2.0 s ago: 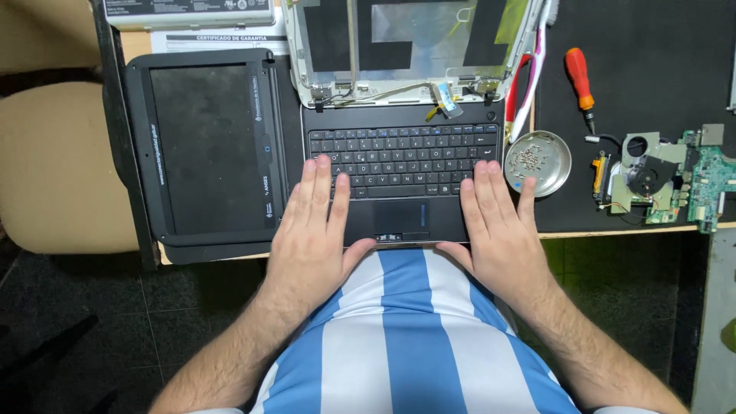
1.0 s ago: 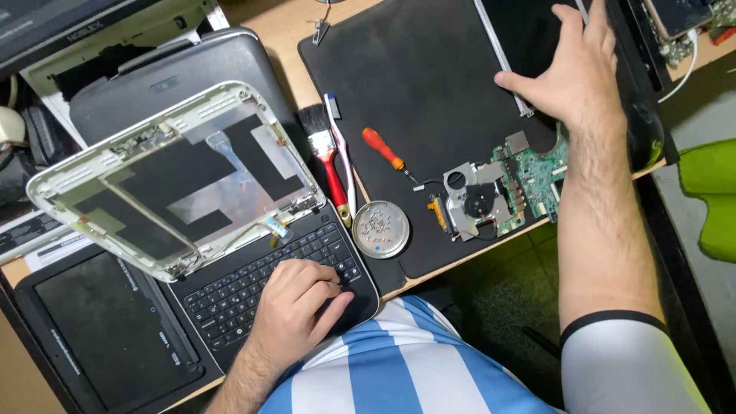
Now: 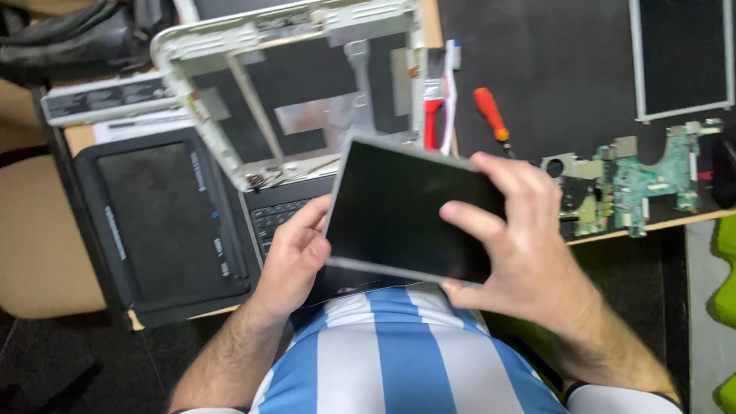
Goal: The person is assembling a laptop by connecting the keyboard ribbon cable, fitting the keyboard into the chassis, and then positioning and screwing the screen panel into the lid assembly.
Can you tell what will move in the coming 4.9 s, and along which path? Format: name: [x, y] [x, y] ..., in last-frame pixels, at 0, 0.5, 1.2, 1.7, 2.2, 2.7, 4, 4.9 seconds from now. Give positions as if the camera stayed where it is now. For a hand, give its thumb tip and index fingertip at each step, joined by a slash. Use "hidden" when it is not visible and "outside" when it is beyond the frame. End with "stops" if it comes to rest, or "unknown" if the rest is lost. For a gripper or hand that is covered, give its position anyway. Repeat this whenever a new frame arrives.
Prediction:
LCD screen panel: [414, 213] [308, 304] [341, 247] [337, 229] [337, 225] [337, 225] [334, 221] [336, 229]
red-orange screwdriver: [493, 118] [493, 118] [493, 118] [493, 118] [493, 118] [511, 152] [478, 209] [451, 168]
round metal dish of screws: [466, 196] [466, 196] [466, 196] [466, 196] [466, 196] [466, 196] [470, 190] [485, 154]
left hand: [325, 244]/[354, 195] [254, 300]/[277, 303] [336, 309]/[332, 221] [334, 283]/[324, 209] [349, 284]/[325, 210] [348, 282]/[319, 219] [345, 275]/[320, 222] [345, 185]/[343, 184]
right hand: [445, 272]/[449, 206] [422, 309]/[424, 299] [402, 278]/[406, 282] [393, 270]/[390, 264] [496, 140]/[509, 111] [511, 166]/[513, 152] [451, 217]/[482, 205] [419, 161]/[415, 172]

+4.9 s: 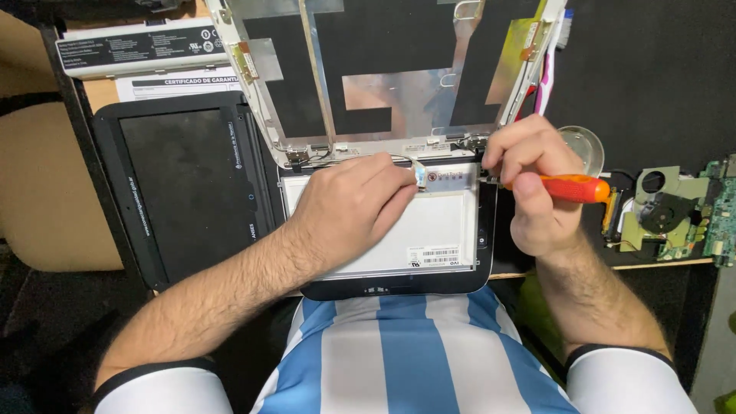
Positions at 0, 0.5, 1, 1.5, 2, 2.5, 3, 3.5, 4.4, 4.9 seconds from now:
red-orange screwdriver: [560, 187] [488, 206] [430, 196] [435, 195] [492, 188] [475, 186] stops
left hand: [411, 186]/[406, 183] [413, 184]/[408, 182] [406, 183]/[402, 183] [413, 186]/[405, 184] [409, 177]/[406, 178] [409, 179]/[410, 175] [409, 179]/[411, 173] [411, 172]/[415, 169] [407, 169]/[415, 168] [401, 171]/[417, 167]
right hand: [524, 176]/[503, 183] [446, 182]/[448, 182] [425, 177]/[432, 180] [430, 179]/[435, 186] [456, 190]/[479, 179] [447, 188]/[480, 174] stops

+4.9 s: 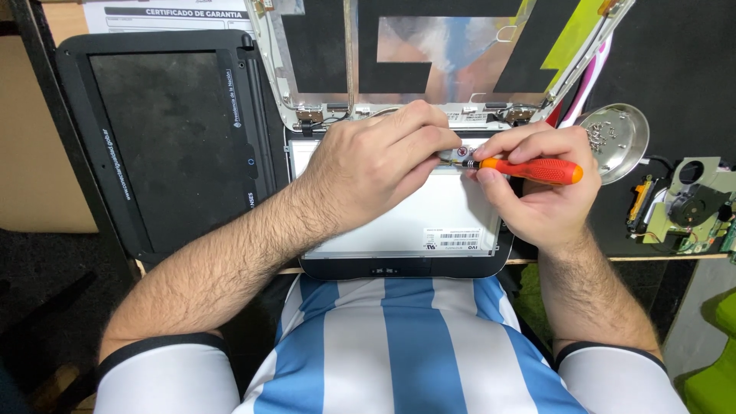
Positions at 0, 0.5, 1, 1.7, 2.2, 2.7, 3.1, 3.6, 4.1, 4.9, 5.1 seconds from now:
red-orange screwdriver: [524, 169] [512, 180] [505, 181] [501, 177] [511, 175] [527, 174] [523, 173] [522, 174] [513, 183] [502, 183] [528, 180]
right hand: [479, 165]/[522, 156] [467, 170]/[507, 168] [459, 175]/[500, 169] [456, 171]/[491, 167] [469, 165]/[503, 166] [485, 158]/[518, 160] [483, 156]/[515, 160] [483, 158]/[514, 160] [467, 171]/[503, 170] [457, 177]/[490, 174] [485, 160]/[520, 166]

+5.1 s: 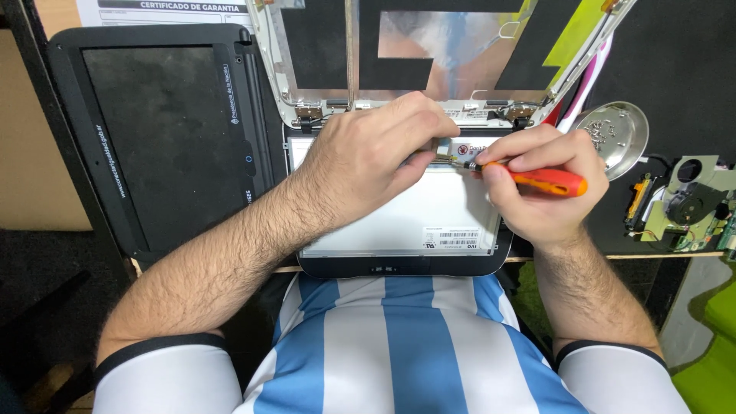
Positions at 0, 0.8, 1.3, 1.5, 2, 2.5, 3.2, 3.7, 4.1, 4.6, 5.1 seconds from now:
red-orange screwdriver: [529, 178] [523, 177] [531, 172] [531, 173] [546, 175] outside [729, 71] stops
small laptop with open lid: [396, 92] [396, 92] [396, 92] [396, 92] [396, 92] [396, 92] [396, 92] [411, 130] [410, 149] [408, 181] [410, 189]
left hand: [424, 148]/[447, 131] [424, 148]/[450, 129] [413, 143]/[427, 148] [425, 161]/[436, 150] [448, 167]/[422, 166] [435, 167]/[442, 159] [296, 242]/[244, 165] [289, 158]/[280, 69] [282, 186]/[271, 87] [286, 218]/[271, 132] [291, 224]/[266, 139]
right hand: [486, 158]/[521, 164] [485, 159]/[513, 164] [490, 157]/[521, 158] [491, 159]/[520, 159] [504, 161]/[534, 154] outside [511, 225]/[530, 176] [516, 228]/[530, 177] [508, 232]/[527, 186] [504, 244]/[518, 213] [516, 249]/[524, 197]

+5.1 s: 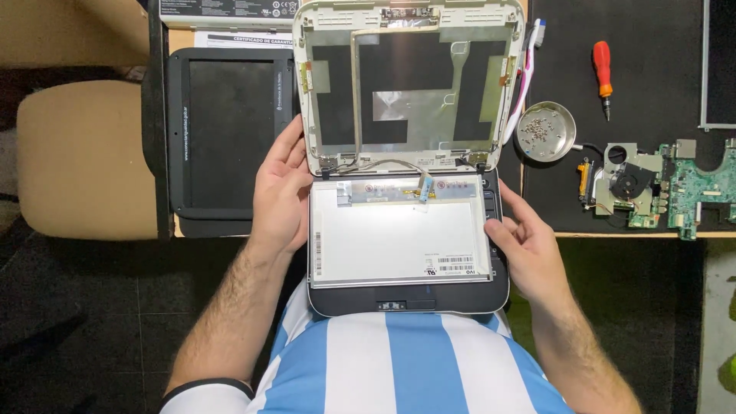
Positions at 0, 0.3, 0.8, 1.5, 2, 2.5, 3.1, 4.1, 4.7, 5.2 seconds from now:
LCD screen panel: [399, 230] [399, 230] [399, 230] [399, 230] [399, 230] [399, 230] [399, 230] [381, 209] [407, 128] [402, 118]
small laptop with open lid: [404, 169] [402, 176] [401, 182] [400, 207] [403, 204] [403, 203] [394, 191] stops
left hand: [314, 180]/[305, 117] [315, 186]/[309, 120] [313, 184]/[309, 122] [314, 210]/[313, 160] [311, 191]/[318, 157] [311, 191]/[314, 164] [301, 209]/[301, 176] [292, 209]/[299, 205] [305, 142]/[309, 146] [309, 142]/[310, 136]
right hand: [491, 223]/[495, 187] [495, 235]/[495, 199] [505, 237]/[498, 201] [497, 262]/[489, 236] [490, 175]/[491, 147] [497, 180]/[506, 162] [499, 193]/[513, 187] [503, 223]/[491, 218] [507, 160]/[533, 155] [508, 151]/[534, 141]

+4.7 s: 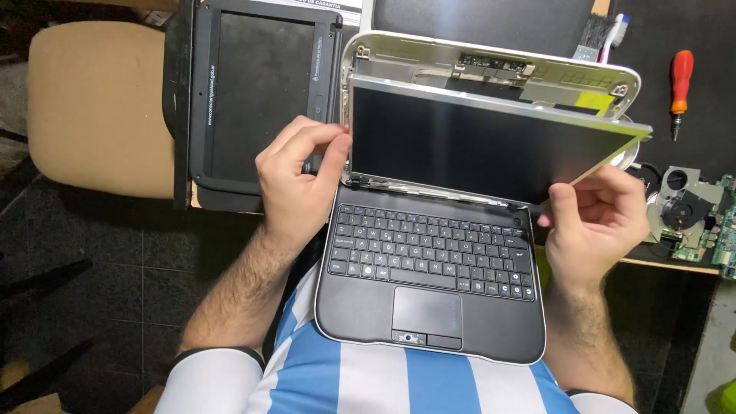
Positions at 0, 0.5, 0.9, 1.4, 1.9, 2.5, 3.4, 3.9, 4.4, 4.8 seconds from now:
LCD screen panel: [477, 144] [475, 131] [475, 133] [476, 132] [469, 130] stops
left hand: [345, 134]/[348, 138] [349, 133]/[352, 127] [353, 135]/[353, 124] [353, 133]/[353, 122] [351, 128]/[348, 119] [343, 150]/[331, 106] [352, 184]/[331, 106] [377, 186]/[353, 115] [383, 180]/[331, 114] [383, 180]/[335, 114]
right hand: [559, 179]/[589, 178] [561, 169]/[595, 164] [558, 168]/[585, 164] [555, 167]/[581, 161] [548, 160]/[576, 153] [550, 168]/[579, 144] [531, 191]/[559, 160] stops

